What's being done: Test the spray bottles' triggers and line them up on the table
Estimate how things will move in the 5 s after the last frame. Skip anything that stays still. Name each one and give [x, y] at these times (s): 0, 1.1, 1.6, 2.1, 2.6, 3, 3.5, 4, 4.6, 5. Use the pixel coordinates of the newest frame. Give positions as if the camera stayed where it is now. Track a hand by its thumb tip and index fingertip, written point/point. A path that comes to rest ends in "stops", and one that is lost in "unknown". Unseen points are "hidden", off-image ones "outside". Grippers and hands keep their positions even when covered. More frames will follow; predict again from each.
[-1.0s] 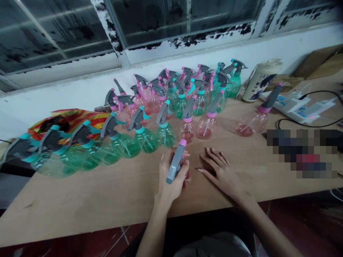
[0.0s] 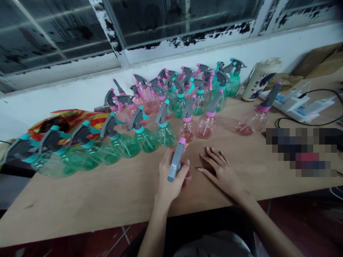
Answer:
pink spray bottle: [178, 164] [185, 161] [207, 165] [236, 151] [234, 126] [231, 116] stops
pink spray bottle: [256, 115] [256, 115] [256, 115] [256, 115] [256, 115] [256, 115] [256, 115] [255, 116] [234, 153] [199, 166]
left hand: [186, 160]/[186, 149] [196, 157]/[193, 146] [230, 174]/[210, 142] [234, 179]/[212, 143] [217, 175]/[212, 161] [216, 171]/[213, 162] [216, 169]/[213, 160] [222, 170]/[219, 161] [233, 168]/[224, 150] [215, 165]/[206, 142]
right hand: [201, 170]/[201, 157] [200, 182]/[200, 155] [197, 187]/[200, 161] [228, 167]/[237, 149] [228, 136]/[239, 121] [224, 124]/[236, 115] [263, 119]/[270, 116] [254, 119]/[262, 111] [230, 164]/[240, 149] [194, 181]/[201, 162]

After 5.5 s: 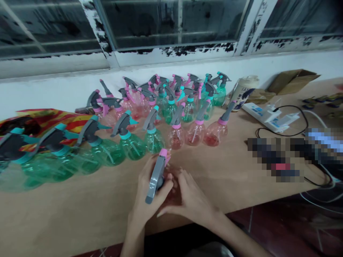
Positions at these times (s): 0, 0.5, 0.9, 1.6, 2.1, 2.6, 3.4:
right hand: [160, 210]/[167, 173] [190, 182]/[191, 163] stops

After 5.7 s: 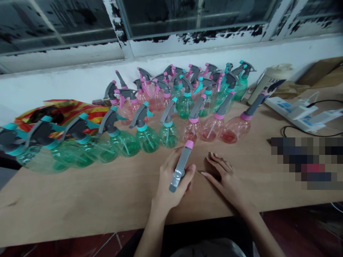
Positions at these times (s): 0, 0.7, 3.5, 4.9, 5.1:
green spray bottle: [28, 155] [28, 155] [37, 164] hidden hidden
right hand: [205, 173]/[207, 159] [201, 181]/[204, 159] unknown

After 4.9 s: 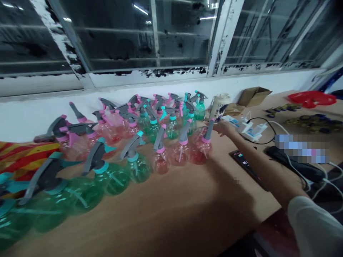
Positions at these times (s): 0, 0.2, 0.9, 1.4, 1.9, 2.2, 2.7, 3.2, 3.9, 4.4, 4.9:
pink spray bottle: [203, 146] [203, 146] [203, 146] [203, 146] [203, 146] [203, 146] [208, 140] [210, 142] stops
pink spray bottle: hidden hidden hidden [218, 135] [219, 139] [218, 139] [223, 136] [226, 139] stops
pink spray bottle: [182, 148] [182, 148] [182, 148] [182, 148] [182, 148] [182, 148] [182, 148] [182, 148] [188, 147] [192, 147] [192, 151]
pink spray bottle: [160, 156] [160, 156] [160, 156] [160, 156] [160, 156] [160, 156] [160, 156] [160, 156] [166, 153] [173, 155] [173, 155]

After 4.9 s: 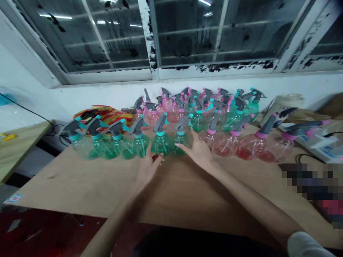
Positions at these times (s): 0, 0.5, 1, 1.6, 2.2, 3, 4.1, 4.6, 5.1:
green spray bottle: [80, 142] [80, 142] [80, 142] [79, 146] [91, 145] [89, 147] [102, 182] [210, 177] [248, 183]
green spray bottle: [181, 138] [189, 139] stops
green spray bottle: [161, 138] [168, 138] stops
green spray bottle: [140, 141] [140, 141] [140, 141] [140, 144] [150, 141] [150, 137] stops
green spray bottle: [122, 143] [122, 143] [122, 143] [122, 143] [122, 143] [132, 150] [131, 140] stops
left hand: [162, 154]/[153, 143] [169, 155]/[160, 140] [108, 152]/[98, 153] [81, 144]/[67, 142] [100, 146]/[89, 139] [97, 148]/[85, 141] [115, 184]/[100, 174] [212, 186]/[196, 168] [237, 213]/[230, 189]
right hand: [177, 144]/[190, 128] [183, 141]/[193, 132] [176, 154]/[182, 151] [133, 155]/[139, 138] [144, 146]/[150, 131] [129, 170]/[128, 168] [143, 177]/[145, 167] [204, 174]/[216, 152] [234, 171]/[229, 161]

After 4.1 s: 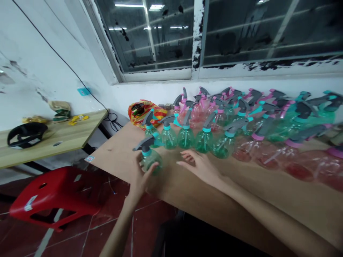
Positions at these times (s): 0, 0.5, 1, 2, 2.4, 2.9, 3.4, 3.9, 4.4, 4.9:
green spray bottle: [150, 158] [254, 179] [313, 197] [280, 169] [277, 169] [276, 168] [281, 168] stops
left hand: [156, 163]/[145, 152] [250, 191]/[233, 167] [282, 228]/[278, 199] [235, 181]/[243, 173] [231, 177]/[240, 171] [230, 176]/[238, 170] stops
right hand: [180, 163]/[181, 155] [248, 174]/[264, 156] [289, 180]/[283, 168] [261, 158]/[257, 161] [257, 159]/[250, 149] [258, 158]/[252, 150] [259, 159]/[255, 154] [260, 160]/[253, 151] [260, 160]/[254, 152] [260, 160]/[255, 154]

